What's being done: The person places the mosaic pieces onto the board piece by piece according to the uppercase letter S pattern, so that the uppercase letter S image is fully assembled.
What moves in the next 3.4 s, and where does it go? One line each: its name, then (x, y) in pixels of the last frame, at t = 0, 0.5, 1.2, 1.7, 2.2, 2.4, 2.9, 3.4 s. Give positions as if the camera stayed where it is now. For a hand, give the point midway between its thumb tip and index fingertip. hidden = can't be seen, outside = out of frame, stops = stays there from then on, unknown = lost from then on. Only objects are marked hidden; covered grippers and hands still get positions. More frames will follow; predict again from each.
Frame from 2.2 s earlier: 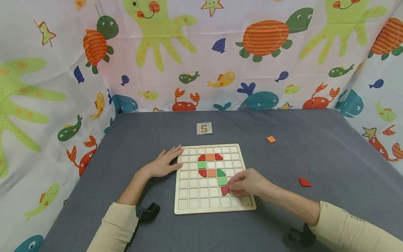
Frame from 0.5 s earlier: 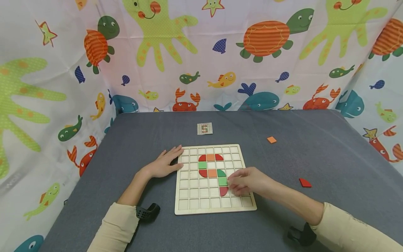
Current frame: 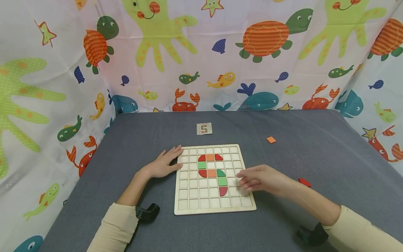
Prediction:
right hand: (240, 175) (258, 162) (270, 149) (274, 142) (277, 137) (276, 139) (272, 139) (269, 138)

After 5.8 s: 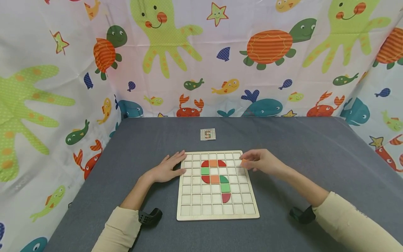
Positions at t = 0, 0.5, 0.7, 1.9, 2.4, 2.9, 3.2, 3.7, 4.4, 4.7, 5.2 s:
orange square mosaic piece: (244, 162) (239, 168) (236, 172) (217, 189) (216, 194) (215, 195) (215, 195) stops
right hand: (242, 161) (237, 168) (234, 171) (216, 188) (215, 194) (215, 194) (214, 194) (213, 193) (214, 189) (220, 185) (223, 187)

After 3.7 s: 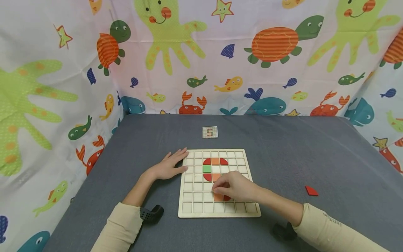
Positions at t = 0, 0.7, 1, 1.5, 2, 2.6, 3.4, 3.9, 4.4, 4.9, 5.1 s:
right hand: (215, 191) (216, 188) (222, 183) (225, 186) (228, 182) (235, 177) (261, 168) (282, 168) (301, 173) (311, 181) (309, 184)

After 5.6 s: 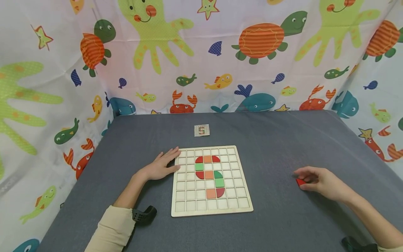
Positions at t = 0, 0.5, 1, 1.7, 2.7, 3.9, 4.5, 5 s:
red quarter-circle mosaic piece: (301, 182) (302, 182) (291, 175) (259, 175) (231, 170) (200, 183) (199, 192) (200, 192)
right hand: (297, 180) (298, 183) (287, 175) (260, 175) (228, 172) (199, 185) (197, 193) (198, 193)

